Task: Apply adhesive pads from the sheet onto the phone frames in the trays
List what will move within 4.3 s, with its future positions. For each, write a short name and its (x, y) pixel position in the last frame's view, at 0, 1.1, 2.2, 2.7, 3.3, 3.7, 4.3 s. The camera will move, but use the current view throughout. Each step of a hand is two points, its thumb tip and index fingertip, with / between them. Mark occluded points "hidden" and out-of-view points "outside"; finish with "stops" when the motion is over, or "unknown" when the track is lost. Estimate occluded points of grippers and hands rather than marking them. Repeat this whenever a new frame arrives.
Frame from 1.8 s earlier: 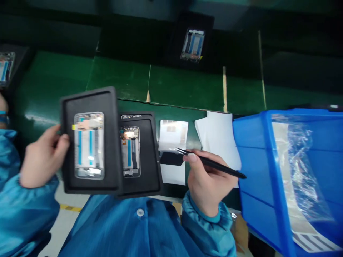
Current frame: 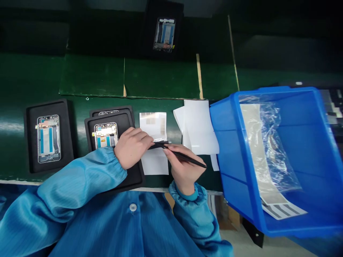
black tweezers: (185, 156) (117, 124) (118, 125) (149, 125) (188, 128) (184, 128) (183, 128)
clear film with black adhesive strips: (157, 145) hidden hidden (153, 155) stops
left hand: (154, 142)/(149, 142) (97, 147)/(98, 141) (98, 144)/(100, 135) (97, 145)/(102, 133) (149, 128)/(153, 127) (154, 129)/(158, 125) (155, 128)/(158, 126)
right hand: (164, 149)/(168, 147) (102, 127)/(107, 129) (103, 128)/(108, 130) (131, 123)/(137, 122) (172, 125)/(176, 123) (170, 125)/(172, 124) (170, 125)/(173, 124)

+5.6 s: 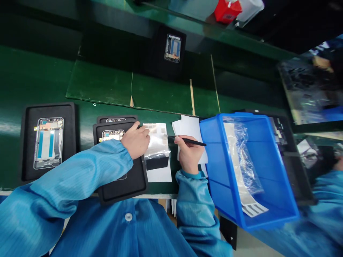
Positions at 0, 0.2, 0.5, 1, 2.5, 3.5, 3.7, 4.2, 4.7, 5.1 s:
black tweezers: (188, 141) (197, 144) (184, 150) (162, 146) (130, 144) (130, 145) (130, 145) (130, 145) (129, 145) (138, 148)
small grey adhesive pad: (170, 139) (169, 138) (154, 145) (135, 144) (111, 144) (111, 144) (112, 144) (112, 144) (111, 144) hidden
left hand: (148, 139)/(145, 141) (150, 138)/(150, 140) (151, 140)/(151, 143) (131, 140)/(132, 144) (101, 158)/(102, 148) (101, 158)/(102, 148) (101, 158)/(102, 148) (102, 157)/(101, 148) (107, 156)/(109, 144) (108, 157)/(110, 143)
right hand: (176, 136)/(178, 136) (180, 139)/(184, 138) (165, 145)/(171, 143) (145, 145)/(149, 142) (115, 143)/(117, 144) (116, 143)/(118, 145) (116, 144)/(118, 145) (116, 144)/(118, 145) (116, 144)/(118, 145) (122, 145)/(125, 143)

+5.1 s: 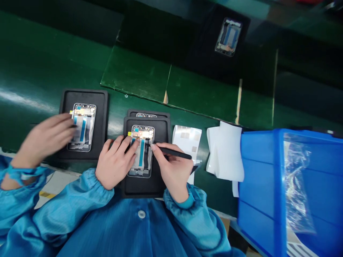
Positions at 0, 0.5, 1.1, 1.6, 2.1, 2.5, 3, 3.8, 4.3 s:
black tweezers: (171, 152) (190, 172) (234, 195) (240, 184) (229, 188) (226, 186) (230, 184) (170, 131) (164, 124)
black tray with phone frame: (144, 156) (144, 156) (94, 139) (90, 133) stops
left hand: (134, 153)/(138, 140) (130, 154)/(130, 142) (78, 133)/(75, 124) (188, 173)/(190, 159) (189, 166)/(187, 163) (190, 166)/(186, 166) (186, 163)/(184, 163) (138, 141)/(139, 131) (140, 139)/(139, 126)
right hand: (153, 145)/(156, 144) (167, 162)/(171, 160) (204, 177)/(213, 179) (221, 172)/(224, 171) (206, 177)/(211, 175) (205, 175)/(210, 174) (206, 171)/(211, 171) (154, 126)/(155, 127) (150, 120)/(151, 122)

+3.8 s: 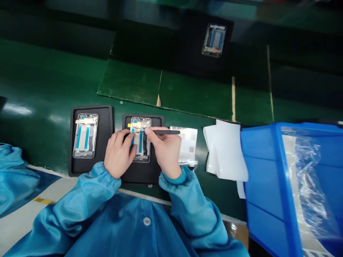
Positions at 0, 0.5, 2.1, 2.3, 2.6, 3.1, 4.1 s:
black tweezers: (162, 132) (157, 126) (155, 126) hidden hidden hidden (220, 159)
left hand: (134, 144)/(134, 134) (136, 142)/(135, 130) (137, 141)/(137, 126) (139, 139)/(136, 123) unknown

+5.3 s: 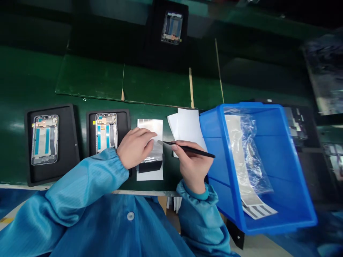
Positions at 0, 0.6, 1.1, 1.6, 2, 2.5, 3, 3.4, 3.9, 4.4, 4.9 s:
black tweezers: (189, 149) (149, 147) (124, 129) (121, 126) (121, 127) (121, 127) (123, 127) (128, 137) (142, 156) (161, 167) (162, 168)
black tray with phone frame: (108, 136) (108, 136) (108, 136) (108, 136) (108, 136) (108, 136) (108, 136) (108, 136) (108, 143) (54, 142) (39, 149)
small grey adhesive pad: (160, 142) (123, 148) (101, 131) (104, 130) (105, 131) (105, 131) (107, 131) hidden hidden hidden hidden
left hand: (152, 141)/(157, 135) (117, 145)/(119, 147) (103, 153)/(104, 145) (109, 160)/(107, 156) (104, 156)/(103, 152) (101, 151)/(101, 146) (103, 143)/(103, 131) (101, 146)/(105, 135) (92, 139)/(87, 128) (27, 134)/(20, 121) (76, 146)/(60, 132)
right hand: (171, 144)/(176, 143) (131, 146)/(136, 144) (108, 126)/(113, 127) (107, 126)/(111, 128) (107, 127)/(111, 128) (107, 128)/(111, 128) (109, 127)/(113, 127) (114, 135)/(118, 133) (126, 153)/(128, 151) (142, 163)/(146, 162) (143, 166)/(146, 165)

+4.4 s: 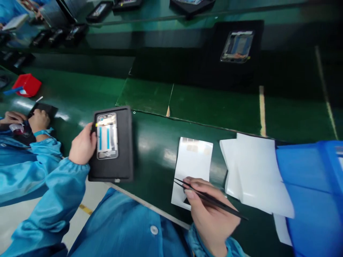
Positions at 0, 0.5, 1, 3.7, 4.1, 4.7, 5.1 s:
black tweezers: (211, 200) (212, 202) (260, 207) hidden hidden (152, 208) outside
black tray with phone frame: (110, 143) (103, 146) (74, 127) hidden hidden hidden hidden
stack of black trays with phone frames: (235, 51) (235, 51) (235, 51) (164, 91) (150, 99) (143, 144) (147, 145)
left hand: (95, 133)/(93, 123) (121, 149)/(113, 135) (139, 116)/(138, 107) unknown
right hand: (184, 187)/(190, 187) (187, 190)/(190, 191) (231, 193)/(230, 190) (213, 55)/(205, 74) (186, 85)/(190, 100) (136, 205)/(138, 205) outside/(225, 252)

